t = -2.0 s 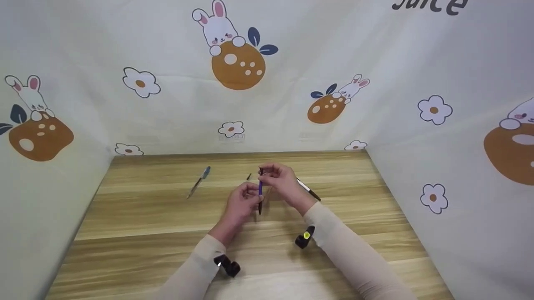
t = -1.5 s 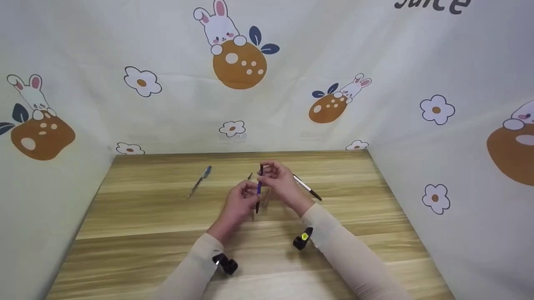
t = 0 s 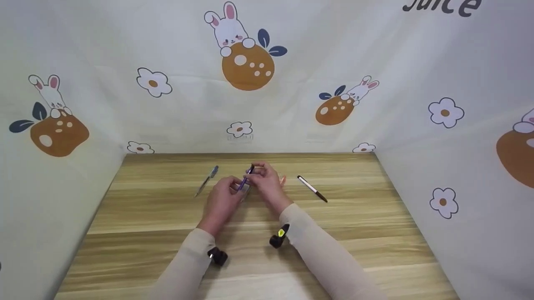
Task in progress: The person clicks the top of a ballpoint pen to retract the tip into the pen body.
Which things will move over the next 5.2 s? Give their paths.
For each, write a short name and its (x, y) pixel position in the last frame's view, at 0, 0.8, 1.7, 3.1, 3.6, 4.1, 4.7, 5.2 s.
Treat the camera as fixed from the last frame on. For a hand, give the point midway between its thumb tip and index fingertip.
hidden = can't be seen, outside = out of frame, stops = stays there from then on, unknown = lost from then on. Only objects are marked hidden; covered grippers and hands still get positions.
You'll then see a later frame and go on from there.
purple and black pen: (244, 182) (236, 181) (232, 180) (230, 181) stops
left hand: (239, 191) (232, 187) (228, 187) (224, 187) (223, 188) (224, 188) (235, 185) (243, 189)
right hand: (245, 173) (240, 171) (241, 171) (252, 171) (252, 172) (253, 172) (260, 175) (268, 180)

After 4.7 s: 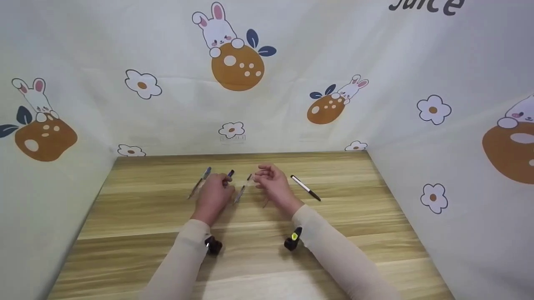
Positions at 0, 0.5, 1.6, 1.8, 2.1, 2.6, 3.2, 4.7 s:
white and gray pen: (243, 188) (243, 188) (243, 188) (242, 188) (241, 189) (244, 186) (254, 185) (262, 187)
left hand: (228, 186) (236, 190) (240, 193) (240, 193) (240, 192) (239, 191) (252, 190) (259, 194)
right hand: (253, 175) (261, 181) (263, 183) (264, 184) (264, 184) (263, 182) (265, 175) (260, 172)

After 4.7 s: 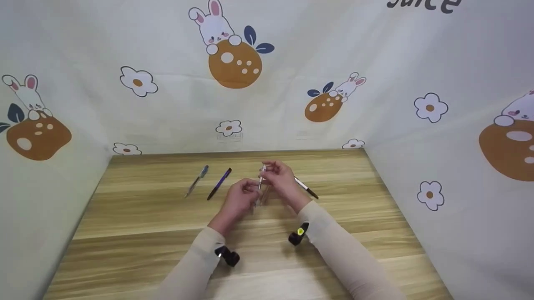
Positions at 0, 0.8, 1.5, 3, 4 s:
white and gray pen: (260, 185) (263, 189) (263, 189) (251, 184) (243, 183)
left hand: (256, 193) (261, 195) (261, 196) (246, 192) (239, 191)

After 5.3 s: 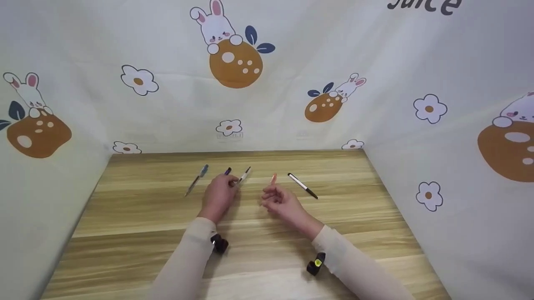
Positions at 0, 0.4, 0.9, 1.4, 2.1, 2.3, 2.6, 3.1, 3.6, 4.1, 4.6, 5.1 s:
left hand: (235, 186) (234, 189) (234, 190) (233, 190) (250, 189) (255, 191) (262, 191) (266, 192) stops
right hand: (260, 200) (259, 206) (261, 208) (264, 207) (278, 200) (279, 201) (280, 202) (281, 203) (281, 204) (281, 205) (281, 203) (283, 186)

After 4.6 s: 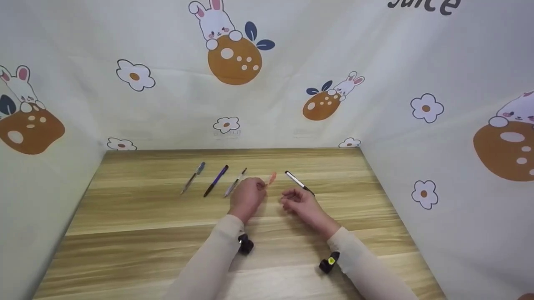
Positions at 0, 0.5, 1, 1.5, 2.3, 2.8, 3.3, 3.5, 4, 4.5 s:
right hand: (279, 201) (280, 184) (277, 170) (274, 168) (266, 167) stops

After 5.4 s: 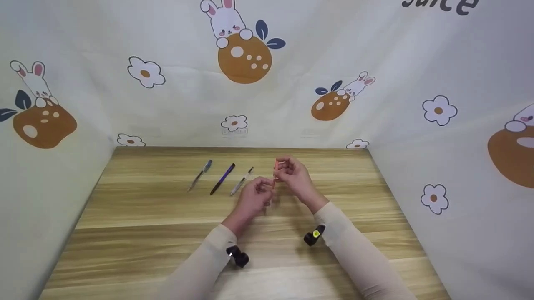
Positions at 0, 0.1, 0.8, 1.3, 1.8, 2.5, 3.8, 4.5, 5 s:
right hand: (272, 169) (273, 169) (276, 172) (279, 176) (282, 178) (282, 179) (288, 183) (301, 186) (306, 187)

